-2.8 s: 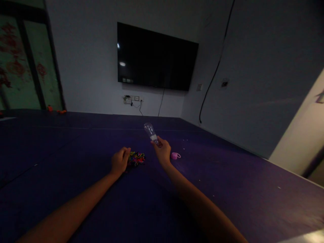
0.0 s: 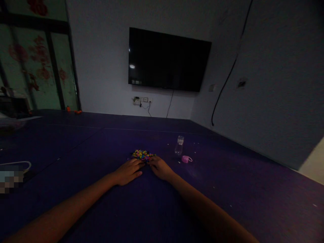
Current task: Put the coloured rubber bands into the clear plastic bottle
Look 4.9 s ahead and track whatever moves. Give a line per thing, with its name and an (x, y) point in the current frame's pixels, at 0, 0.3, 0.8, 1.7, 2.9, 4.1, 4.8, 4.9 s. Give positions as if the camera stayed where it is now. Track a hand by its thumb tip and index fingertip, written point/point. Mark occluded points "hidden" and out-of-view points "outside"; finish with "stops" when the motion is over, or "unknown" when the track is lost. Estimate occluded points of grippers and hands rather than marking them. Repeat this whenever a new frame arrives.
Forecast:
left hand: (142, 174)/(147, 167) (145, 167)/(148, 166) (136, 156)/(134, 165) (140, 168)/(143, 166) (139, 165)/(143, 160) (136, 166)/(140, 164) (138, 165)/(142, 165) (139, 166)/(143, 168)
right hand: (151, 166)/(146, 167) (153, 163)/(147, 163) (150, 167)/(144, 168) (153, 165)/(151, 167) (151, 167)/(150, 168) (144, 181)/(147, 179) (143, 173)/(141, 173) (144, 171)/(141, 172)

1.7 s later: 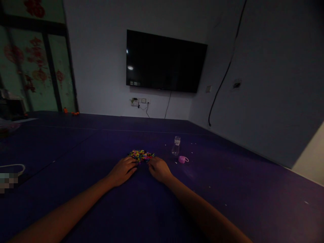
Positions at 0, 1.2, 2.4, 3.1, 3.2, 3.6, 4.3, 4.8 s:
right hand: (150, 166)/(148, 168) (148, 167)/(147, 169) (141, 182)/(144, 180) (140, 174)/(138, 174) (141, 172)/(137, 173) (149, 168)/(141, 165) (144, 175)/(141, 177) (146, 172)/(141, 173)

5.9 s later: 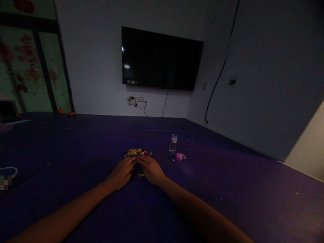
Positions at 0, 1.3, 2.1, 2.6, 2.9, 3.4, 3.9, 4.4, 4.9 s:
left hand: (132, 169)/(140, 162) (134, 169)/(138, 167) (135, 169)/(135, 161) (137, 166)/(138, 160) (135, 165)/(138, 161) (136, 164)/(137, 155) (135, 164)/(136, 155) (132, 160)/(136, 154) (135, 164)/(137, 165)
right hand: (143, 168)/(134, 161) (143, 171)/(141, 175) (148, 164)/(142, 159) (147, 163)/(143, 160) (147, 162)/(144, 159) (147, 163)/(143, 161) (146, 163)/(143, 162) (146, 163)/(141, 160) (149, 161)/(142, 160)

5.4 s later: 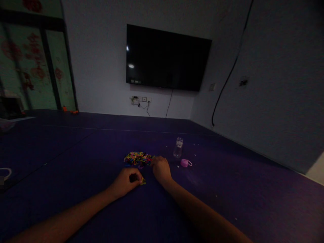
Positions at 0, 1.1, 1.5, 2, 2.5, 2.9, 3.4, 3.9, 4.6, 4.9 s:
left hand: (142, 182)/(141, 183) (132, 168)/(137, 170) (134, 170)/(138, 169) (134, 171)/(138, 168) (134, 171)/(139, 167) (134, 171)/(139, 167) (134, 172)/(139, 166) stops
right hand: (155, 166)/(150, 167) (152, 167)/(145, 162) (148, 172)/(143, 174) (146, 174)/(140, 172) (146, 172)/(140, 165) (147, 171)/(140, 166) (147, 171)/(141, 167) (148, 171)/(141, 165) (149, 170)/(141, 162) (150, 169)/(141, 161)

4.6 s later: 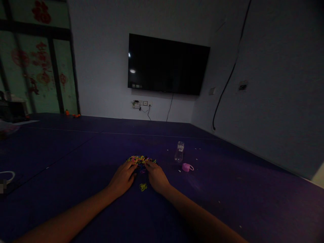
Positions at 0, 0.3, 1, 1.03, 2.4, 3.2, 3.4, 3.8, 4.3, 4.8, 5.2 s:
left hand: (134, 174)/(139, 167) (135, 174)/(140, 167) (136, 174)/(142, 169) (137, 175)/(143, 171) (133, 175)/(138, 171) (133, 173)/(139, 167) (133, 172)/(139, 167) (134, 173)/(141, 168) (137, 178)/(147, 172) stops
right hand: (150, 174)/(142, 165) (151, 172)/(142, 164) (149, 173)/(142, 166) (149, 173)/(142, 166) (151, 173)/(143, 168) (151, 175)/(144, 170) (151, 174)/(143, 169) (149, 172)/(141, 165) (148, 169)/(142, 169) (148, 169)/(143, 170) (148, 169)/(144, 172)

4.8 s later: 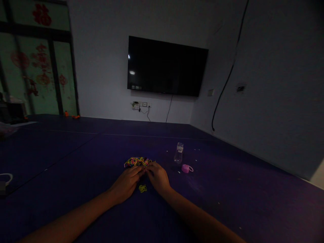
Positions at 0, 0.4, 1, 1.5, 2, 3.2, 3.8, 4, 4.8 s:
left hand: (136, 180)/(147, 172) (136, 180)/(148, 172) (137, 181)/(146, 173) (135, 178)/(138, 168) (134, 175)/(138, 170) (135, 177)/(141, 176) stops
right hand: (147, 171)/(143, 172) (147, 170)/(143, 173) (146, 170)/(143, 172) (145, 176)/(142, 178) (143, 188)/(143, 189) (159, 168)/(152, 163) (157, 169)/(151, 163) (157, 169)/(151, 163) (147, 181)/(140, 184)

